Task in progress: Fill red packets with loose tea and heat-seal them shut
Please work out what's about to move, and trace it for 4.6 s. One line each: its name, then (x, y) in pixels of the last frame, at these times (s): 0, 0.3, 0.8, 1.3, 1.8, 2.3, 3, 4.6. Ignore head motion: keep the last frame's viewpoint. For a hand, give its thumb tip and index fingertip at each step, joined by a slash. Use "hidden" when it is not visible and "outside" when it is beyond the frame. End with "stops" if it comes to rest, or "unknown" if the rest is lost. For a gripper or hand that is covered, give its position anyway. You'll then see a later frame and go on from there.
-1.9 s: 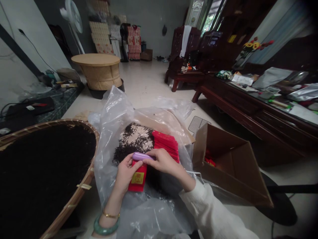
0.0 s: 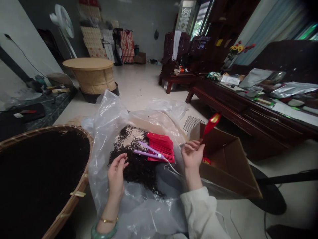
red packet with gold label: hidden hidden hidden (138, 165) (134, 165) (139, 158) (155, 141) (132, 178)
left hand: (123, 158)/(123, 155) (127, 159)/(126, 156) (128, 159)/(127, 158) (138, 166)/(136, 163) (133, 166)/(134, 166) (138, 159)/(138, 160) (148, 141)/(148, 137) (131, 180)/(135, 167)
right hand: (199, 139)/(187, 143) (164, 136)/(161, 138) (158, 139)/(158, 142) (144, 158)/(139, 153) (142, 155)/(138, 146) (150, 152)/(149, 156) (164, 140)/(162, 138) (130, 173)/(126, 183)

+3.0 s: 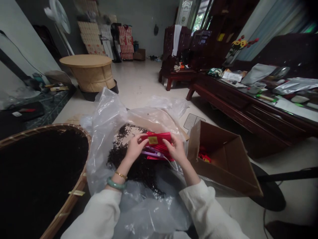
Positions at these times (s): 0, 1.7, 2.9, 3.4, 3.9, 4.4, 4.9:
red packet with gold label: (155, 139) (130, 178) (120, 164) (124, 162) stops
handful of dark tea leaves: hidden hidden (139, 163) (144, 140) (131, 148) (129, 155) (129, 159)
left hand: (147, 140)/(147, 135) (130, 180)/(134, 166) (126, 165)/(118, 156) (129, 163)/(123, 154) stops
right hand: (163, 139)/(161, 137) (129, 172)/(125, 182) (138, 172)/(133, 160) (138, 148)/(142, 136) (129, 154)/(132, 143) (132, 159)/(128, 154) (130, 164)/(122, 157)

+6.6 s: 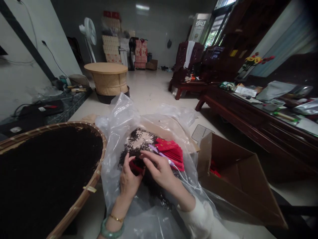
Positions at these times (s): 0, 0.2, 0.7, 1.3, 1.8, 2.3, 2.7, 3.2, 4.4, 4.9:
red packet with gold label: (137, 167) (136, 167) (139, 169) (138, 172) (140, 171) (144, 175) (146, 174) (146, 175) (144, 182) (145, 184)
left hand: (141, 166)/(127, 153) (141, 167)/(125, 153) (145, 171)/(141, 160) (145, 173)/(145, 166) (145, 172)/(144, 167) (148, 177)/(142, 159) (151, 182)/(147, 169) (150, 175)/(147, 168) (152, 175)/(146, 169) (153, 178)/(148, 171)
right hand: (144, 159)/(137, 152) (137, 173)/(138, 168) (147, 166)/(144, 167) (144, 170)/(143, 150) (148, 157)/(146, 157) (144, 161)/(147, 166) (145, 166)/(153, 170) (144, 168)/(155, 170) (146, 163)/(145, 165) (145, 166)/(145, 170)

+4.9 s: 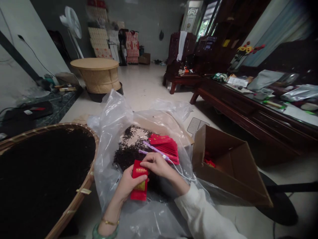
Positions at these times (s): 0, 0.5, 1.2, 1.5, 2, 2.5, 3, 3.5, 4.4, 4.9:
red packet with gold label: (140, 181) (141, 179) (138, 172) (138, 170) (139, 171) (139, 174) (137, 172) stops
left hand: (148, 175)/(143, 168) (149, 179)/(144, 168) (133, 174)/(138, 168) (132, 178)/(139, 172) (134, 180)/(137, 173) (131, 181)/(136, 173) (134, 180)/(138, 172) (129, 177)/(135, 172) (134, 174)/(138, 170) (134, 175)/(138, 174)
right hand: (139, 164)/(140, 167) (139, 163)/(139, 165) (149, 169)/(141, 168) (149, 175)/(140, 168) (144, 176)/(139, 176) (145, 185)/(142, 183) (138, 176)/(139, 175) (153, 167)/(150, 167) (140, 168)/(137, 167) (138, 170)/(133, 170)

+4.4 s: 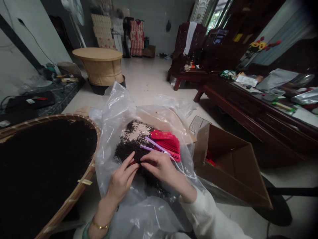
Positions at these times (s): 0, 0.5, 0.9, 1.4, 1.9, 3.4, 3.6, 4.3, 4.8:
purple heat sealer: (155, 147) (155, 147) (155, 147) (155, 147) (152, 146) (146, 160) (145, 159) (145, 156) (147, 156)
red packet with gold label: (139, 165) (138, 166) (139, 169) (140, 167) (138, 170) (142, 177) (141, 177) (140, 175) (140, 175)
left hand: (135, 169)/(139, 165) (135, 169)/(139, 169) (134, 170)/(139, 168) (134, 166)/(138, 163) (146, 166)/(143, 160) (150, 173)/(146, 168) (149, 170)/(145, 164) (141, 155)/(141, 152) (147, 166)/(145, 159)
right hand: (141, 163)/(138, 162) (140, 165)/(134, 164) (141, 174)/(134, 165) (141, 164)/(139, 163) (152, 151)/(151, 144) (149, 165)/(145, 158) (148, 163)/(145, 160) (144, 160)/(144, 157) (148, 161)/(147, 154)

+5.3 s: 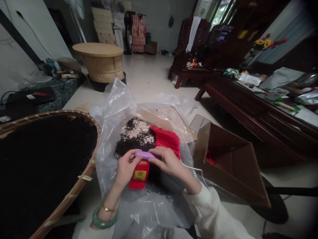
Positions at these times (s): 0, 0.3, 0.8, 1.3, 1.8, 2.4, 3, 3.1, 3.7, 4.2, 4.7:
purple heat sealer: (146, 155) (146, 156) (146, 155) (156, 141) (162, 143) stops
red packet with gold label: (140, 174) (139, 175) (139, 174) (139, 168) (141, 170) (138, 173) (225, 152) (232, 157) hidden hidden hidden
left hand: (144, 155)/(142, 152) (143, 155)/(140, 153) (143, 155)/(141, 152) (143, 154)/(138, 149) (141, 155)/(141, 155) (140, 157)/(141, 158) (129, 151)/(131, 146) (131, 150)/(132, 146) (142, 164)/(141, 158) (142, 163)/(143, 159) (140, 169)/(146, 170)
right hand: (146, 159)/(146, 156) (146, 160)/(146, 158) (146, 159)/(146, 157) (156, 145)/(155, 138) (142, 156)/(143, 157) (141, 159)/(143, 162) (252, 150)/(241, 152) (275, 154)/(262, 148) (139, 181)/(138, 178) (139, 182)/(138, 179) (144, 190)/(142, 188)

